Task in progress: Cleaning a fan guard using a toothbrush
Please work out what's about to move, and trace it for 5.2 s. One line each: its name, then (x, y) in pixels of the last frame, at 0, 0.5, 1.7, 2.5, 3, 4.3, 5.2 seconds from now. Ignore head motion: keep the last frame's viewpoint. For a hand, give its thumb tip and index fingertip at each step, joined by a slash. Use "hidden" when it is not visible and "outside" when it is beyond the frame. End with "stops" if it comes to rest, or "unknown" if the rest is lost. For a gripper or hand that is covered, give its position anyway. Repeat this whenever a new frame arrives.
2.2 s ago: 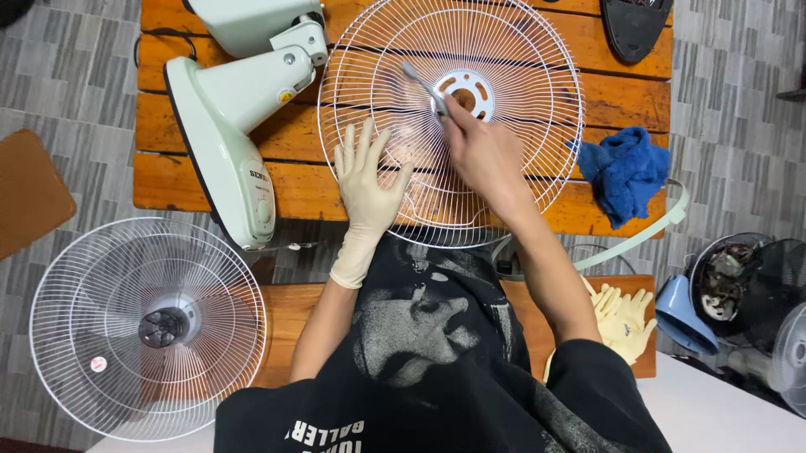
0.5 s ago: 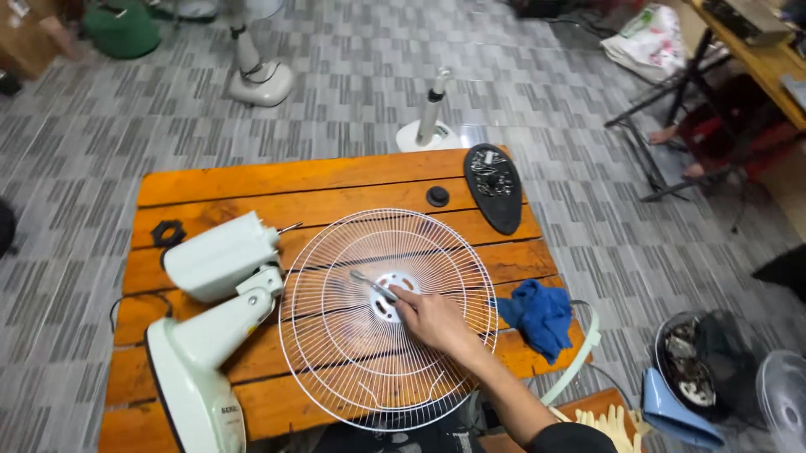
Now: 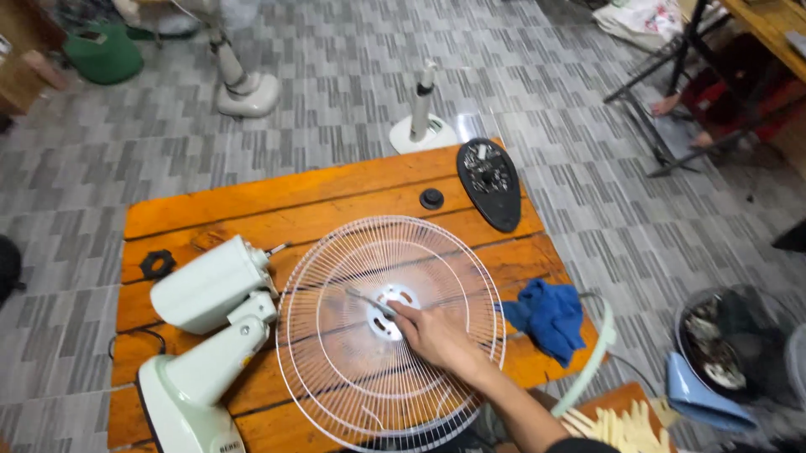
grey-blue toothbrush: (379, 306) (409, 295) (377, 322) (382, 321) (359, 316) (341, 307) (347, 303)
right hand: (396, 321)/(388, 311) (424, 308)/(415, 298) (401, 337)/(389, 321) (403, 338)/(391, 320) (380, 333)/(369, 315) (362, 318)/(352, 304) (371, 317)/(361, 303)

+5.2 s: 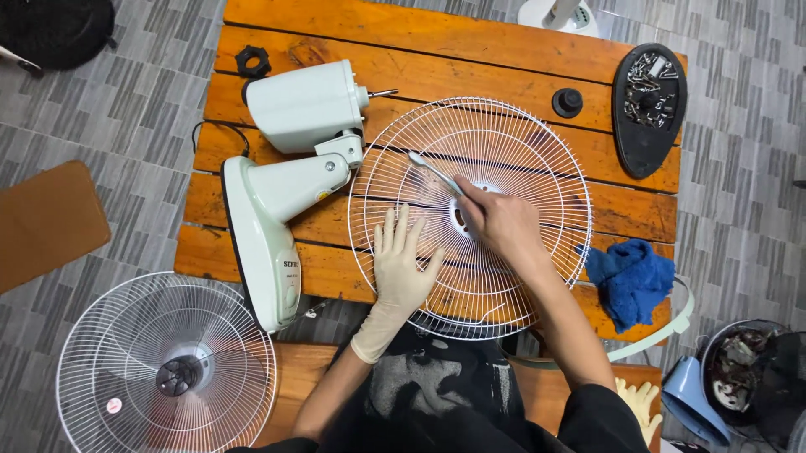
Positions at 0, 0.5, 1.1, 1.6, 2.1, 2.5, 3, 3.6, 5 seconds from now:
grey-blue toothbrush: (445, 177) (463, 192) (475, 208) (455, 186) (450, 175) (483, 209) (454, 171) (462, 184) (481, 205)
right hand: (465, 203)/(457, 184) (483, 217)/(476, 197) (494, 235)/(485, 213) (472, 216)/(465, 196) (468, 202)/(463, 182) (499, 239)/(494, 216) (471, 200)/(465, 177) (478, 212)/(472, 190) (494, 237)/(491, 214)

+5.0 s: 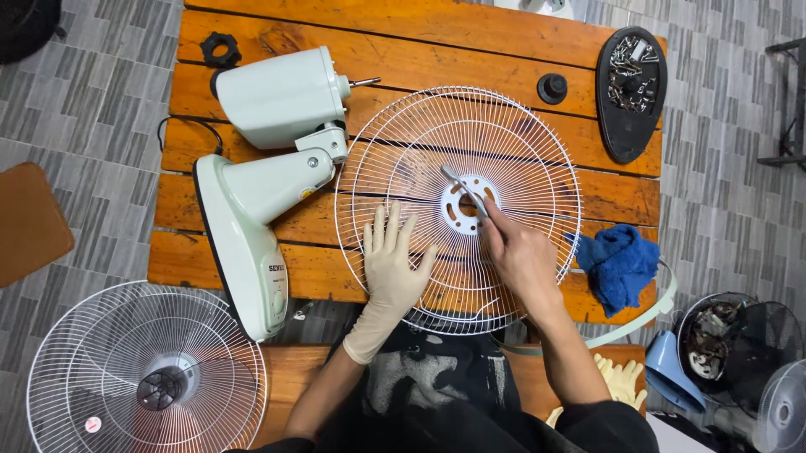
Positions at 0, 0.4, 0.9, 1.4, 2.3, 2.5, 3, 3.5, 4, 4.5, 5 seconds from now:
grey-blue toothbrush: (472, 196) (463, 165) (450, 172) (477, 206) (478, 201) (461, 163) (480, 203) (462, 169) (474, 171) (481, 203) (464, 163)
right hand: (487, 229)/(482, 205) (473, 200)/(469, 175) (464, 206)/(459, 182) (493, 239)/(487, 214) (490, 230)/(485, 205) (471, 194)/(466, 170) (490, 233)/(486, 207) (468, 199)/(466, 177) (483, 202)/(480, 177) (488, 239)/(486, 213) (469, 195)/(468, 171)

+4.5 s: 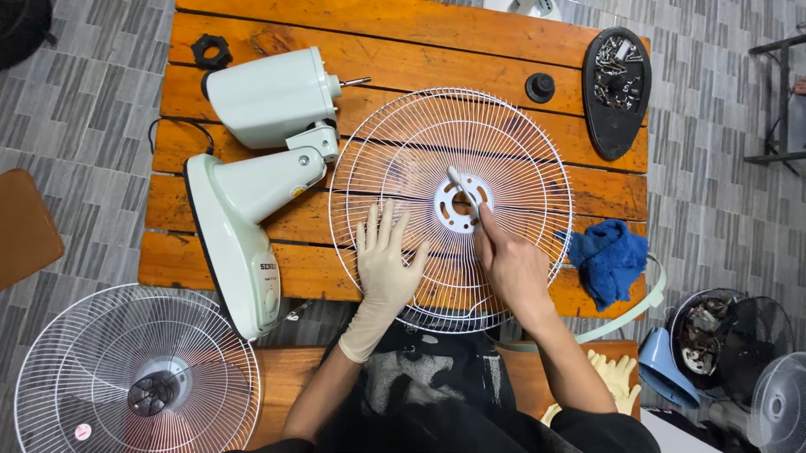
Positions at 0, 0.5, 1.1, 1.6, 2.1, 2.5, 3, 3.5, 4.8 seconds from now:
grey-blue toothbrush: (472, 200) (454, 160) (467, 160) (472, 196) (464, 152) (478, 200) (473, 153) (476, 192) (476, 158)
right hand: (480, 235)/(477, 210) (460, 193)/(458, 169) (470, 192)/(469, 167) (475, 229)/(476, 203) (465, 184)/(465, 162) (483, 235)/(481, 210) (474, 187)/(476, 162) (480, 222)/(480, 197) (473, 194)/(477, 165)

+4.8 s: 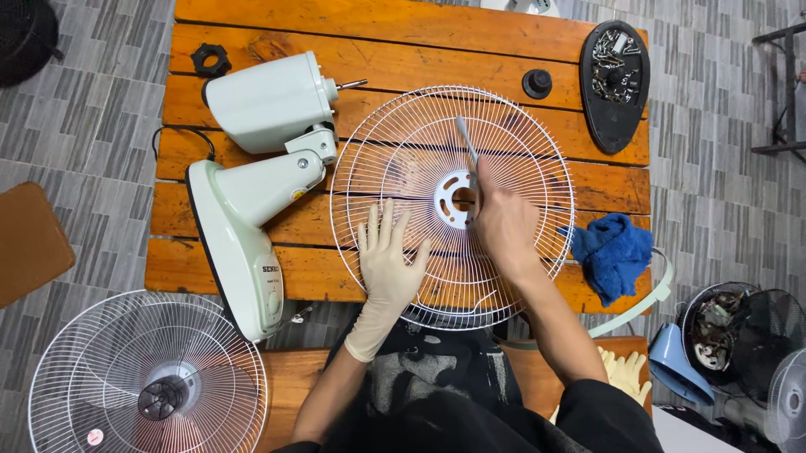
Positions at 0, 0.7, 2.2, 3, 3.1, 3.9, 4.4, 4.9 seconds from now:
grey-blue toothbrush: (474, 155) (458, 159) (480, 161) (486, 155) (491, 157) (515, 124) (487, 110) (464, 115)
right hand: (472, 190)/(475, 161) (465, 189)/(463, 166) (481, 194)/(482, 171) (489, 182)/(487, 158) (501, 183)/(495, 165) (526, 88)/(529, 79) (479, 64)/(479, 97) (456, 73)/(461, 45)

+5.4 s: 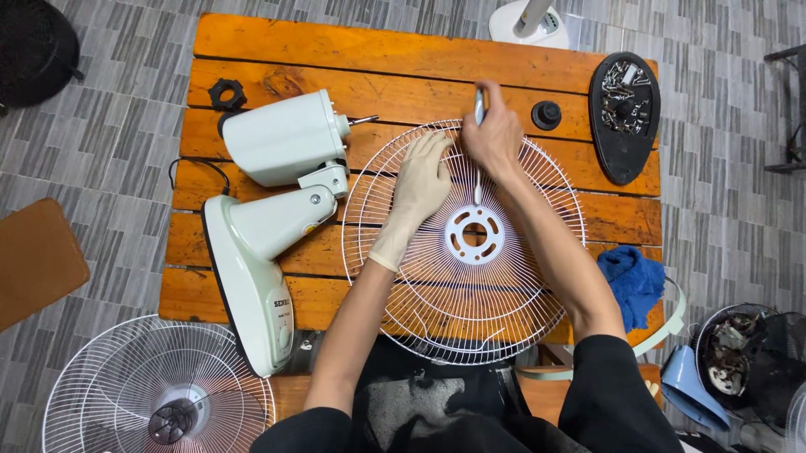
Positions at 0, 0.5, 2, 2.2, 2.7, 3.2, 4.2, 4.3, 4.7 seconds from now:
grey-blue toothbrush: (479, 146) (494, 102) (495, 130) (515, 101) (490, 149) (509, 114) (525, 106) (510, 125) (510, 131)
right hand: (478, 111)/(481, 83) (498, 63)/(508, 35) (502, 89)/(507, 67) (523, 58)/(537, 38) (497, 110)/(501, 88) (518, 73)/(529, 48) (538, 67)/(549, 41) (521, 86)/(529, 64) (521, 89)/(526, 68)

